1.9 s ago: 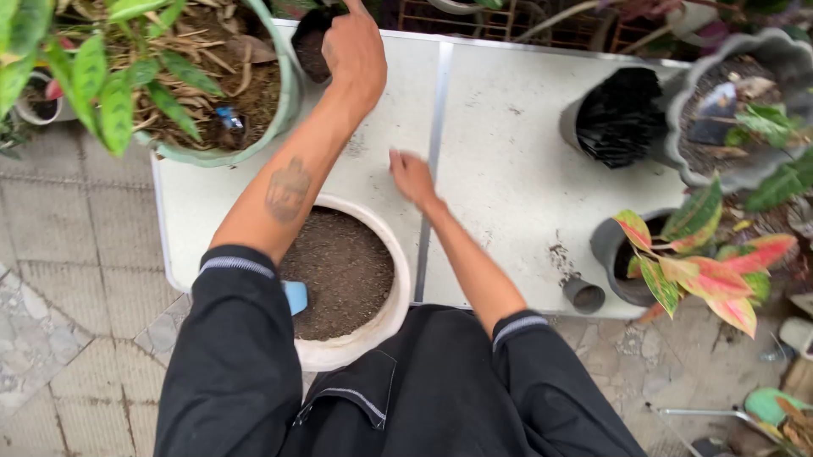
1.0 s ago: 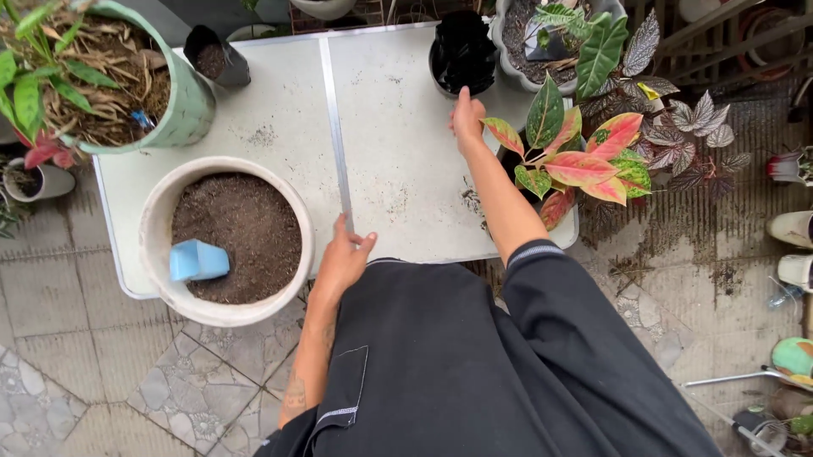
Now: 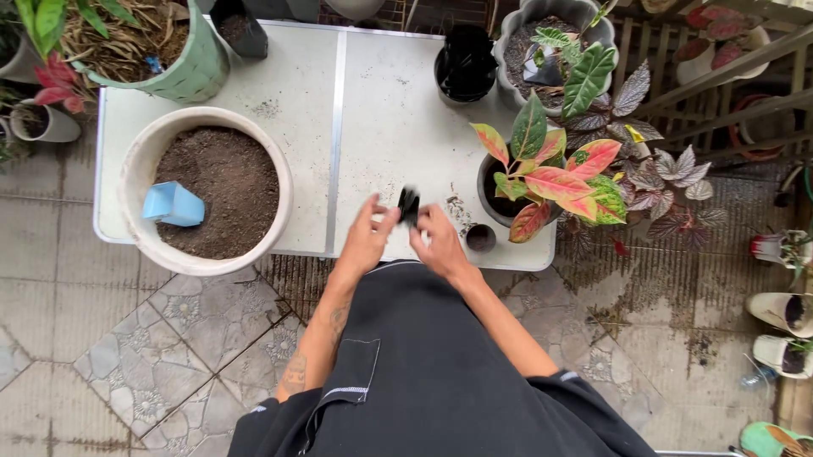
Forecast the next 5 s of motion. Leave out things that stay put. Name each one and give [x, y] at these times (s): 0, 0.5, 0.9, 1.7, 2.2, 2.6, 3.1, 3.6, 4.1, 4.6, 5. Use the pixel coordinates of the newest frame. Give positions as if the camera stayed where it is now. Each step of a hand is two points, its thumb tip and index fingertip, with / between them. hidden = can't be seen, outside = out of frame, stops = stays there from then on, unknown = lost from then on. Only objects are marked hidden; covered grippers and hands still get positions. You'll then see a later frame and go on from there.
black plastic nursery bag: [409, 207] [427, 250] [400, 258] [423, 243] [425, 235] [421, 212] [399, 207] [401, 222] [413, 216] [393, 210] [286, 199]
left hand: [397, 209]/[378, 197] [420, 240]/[417, 221] [399, 247]/[398, 217] [428, 221]/[425, 194] [431, 218]/[424, 190] [408, 224]/[408, 185] [385, 198]/[386, 178] [383, 223]/[393, 211] [390, 209]/[390, 197] [373, 212]/[375, 207] [256, 214]/[248, 192]
right hand: [411, 230]/[420, 237] [442, 246]/[448, 253] [430, 248]/[429, 213] [429, 232]/[433, 210] [427, 231]/[435, 207] [451, 207]/[441, 218] [417, 200]/[408, 166] [418, 220]/[416, 216] [442, 210]/[439, 213] [426, 209]/[415, 214] [328, 204]/[310, 192]

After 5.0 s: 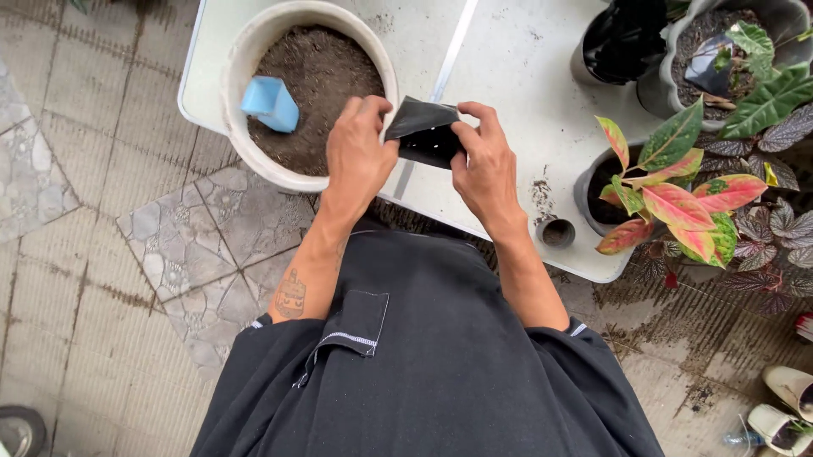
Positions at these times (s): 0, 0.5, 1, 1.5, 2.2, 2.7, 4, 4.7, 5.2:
black plastic nursery bag: [424, 132] [334, 61] [332, 48] [336, 59] [325, 68] [343, 47] [336, 64] [328, 50] [331, 58]
small light blue square pot: [271, 103] [271, 103] [271, 103] [271, 103] [271, 103] [290, 80] [296, 96] [320, 68] [294, 80]
left hand: [389, 138]/[389, 112] [305, 63]/[305, 35] [310, 39]/[316, 19] [298, 32]/outside [294, 50]/[314, 26] [285, 87]/[272, 57] [282, 87]/[263, 60] [327, 93]/[309, 34] [281, 67]/[275, 42]
right hand: [464, 150]/[454, 132] [365, 64]/[363, 48] [355, 48]/[351, 37] [350, 52]/[360, 40] [357, 90]/[344, 65] [366, 83]/[353, 68] [353, 78]/[353, 52] [347, 65]/[345, 36] [354, 76]/[348, 41]

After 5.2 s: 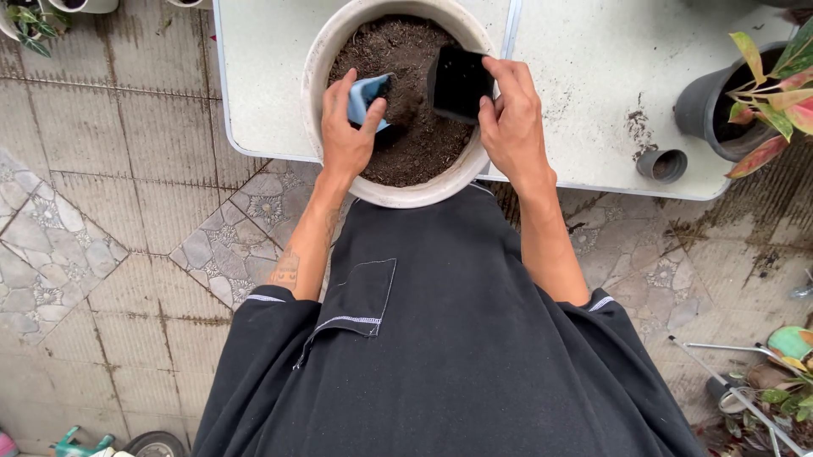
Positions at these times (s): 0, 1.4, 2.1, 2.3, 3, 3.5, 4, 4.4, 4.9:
black plastic nursery bag: [460, 84] [467, 96] [440, 80] [437, 74] [438, 97] [430, 93] [464, 92] [442, 82] [437, 87]
small light blue square pot: [368, 102] [509, 56] [366, 102] [362, 95] [366, 99] [387, 67] [443, 76] [343, 84] [370, 124]
left hand: [380, 102]/[354, 70] [464, 113]/[446, 37] [385, 109]/[335, 73] [392, 102]/[341, 63] [353, 99]/[354, 88] [392, 92]/[330, 36] [444, 109]/[428, 50] [325, 87]/[325, 82] [363, 116]/[352, 113]
right hand: [490, 97]/[481, 60] [459, 114]/[456, 63] [461, 108]/[458, 70] [460, 103]/[456, 71] [459, 103]/[461, 65] [458, 107]/[454, 65] [468, 109]/[460, 67] [481, 107]/[467, 67] [477, 108]/[460, 67]

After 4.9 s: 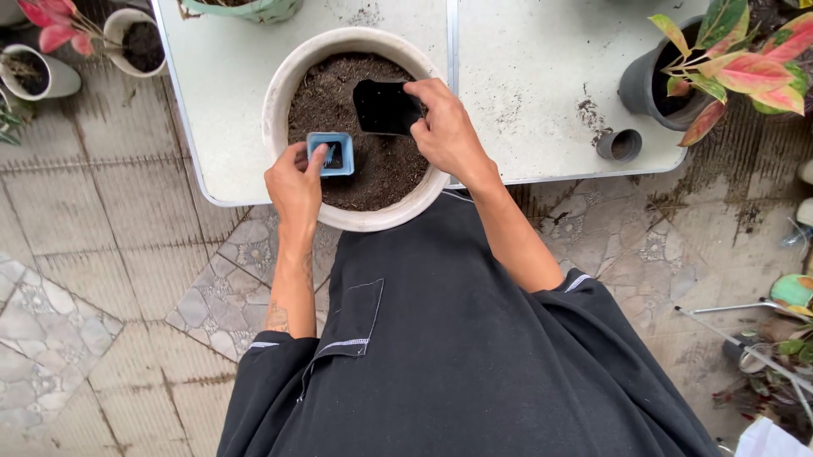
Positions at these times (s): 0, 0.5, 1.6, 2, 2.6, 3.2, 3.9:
black plastic nursery bag: [386, 108] [391, 107] [389, 108] [394, 112] [392, 119] [405, 121] [399, 108]
small light blue square pot: [330, 154] hidden hidden [313, 154] stops
left hand: [323, 147]/[313, 146] [363, 99]/[358, 78] [351, 122]/[349, 83] [364, 123]/[357, 96] [369, 120]/[360, 100] [375, 123]/[368, 100] [372, 100]/[365, 77]
right hand: [427, 121]/[403, 86] [423, 126]/[404, 88] [428, 92]/[416, 92] [427, 92]/[408, 89] [418, 100]/[421, 73] [443, 99]/[419, 75] [435, 105]/[416, 76]

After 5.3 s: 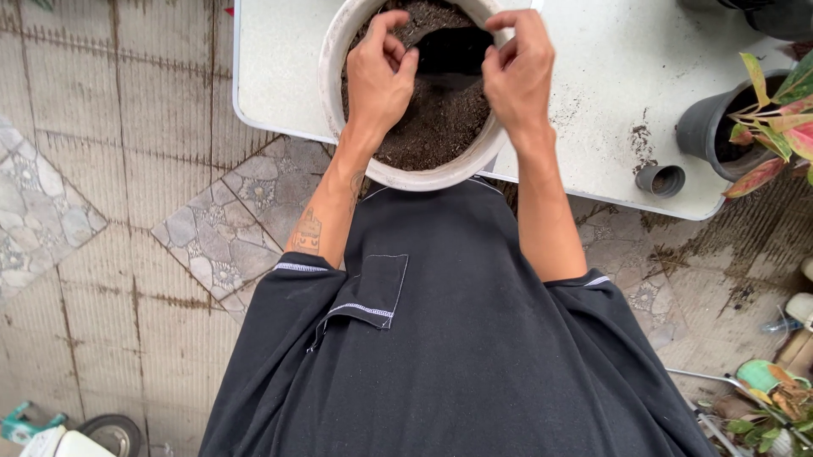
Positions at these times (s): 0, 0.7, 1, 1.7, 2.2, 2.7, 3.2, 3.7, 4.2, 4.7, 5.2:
black plastic nursery bag: [450, 56] [459, 40] [458, 37] [465, 42] [469, 24] [460, 37] [467, 49] [461, 55] [465, 57] [462, 57] [455, 53]
small light blue square pot: hidden [400, 109] [401, 113] [379, 76] [392, 92] [384, 92] [389, 99] [393, 58] [416, 43] [414, 42] [400, 41]
left hand: [411, 54]/[407, 19] [410, 118]/[390, 87] [417, 129]/[390, 85] [399, 102]/[372, 46] [411, 108]/[377, 63] [394, 106]/[360, 72] [393, 118]/[361, 86] [405, 81]/[359, 37] [432, 67]/[385, 12] [426, 65]/[383, 11] [409, 62]/[367, 12]
right hand: [493, 47]/[487, 27] [498, 38]/[491, 34] [466, 75]/[477, 43] [465, 90]/[470, 88] [478, 56]/[482, 53] [492, 17]/[498, 56] [490, 73]/[490, 21] [490, 79]/[481, 26] [484, 83]/[480, 25] [477, 79]/[473, 21] [470, 79]/[468, 21]

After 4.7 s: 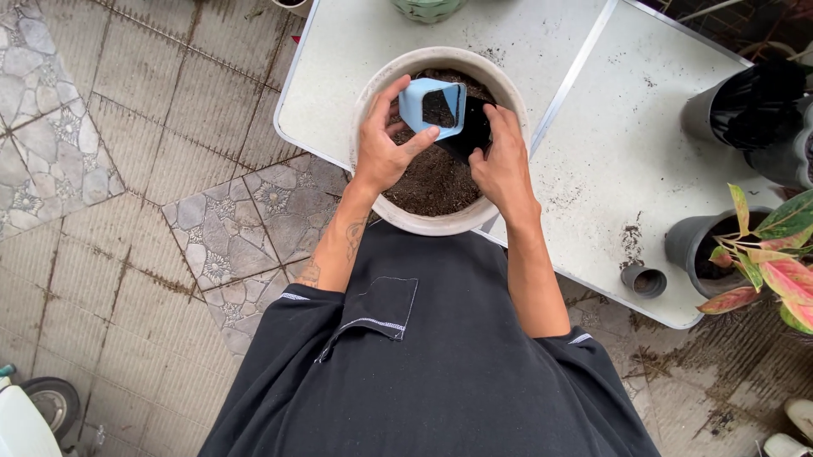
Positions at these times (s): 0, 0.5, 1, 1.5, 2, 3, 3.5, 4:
small light blue square pot: [432, 108] [419, 104] [408, 105] [416, 90] [428, 91] [443, 87] [466, 97] [470, 94]
left hand: [434, 129]/[410, 79] [422, 124]/[397, 76] [412, 125]/[386, 80] [427, 119]/[392, 61] [439, 123]/[407, 59] [452, 125]/[428, 55] [456, 131]/[471, 78] [459, 131]/[475, 76]

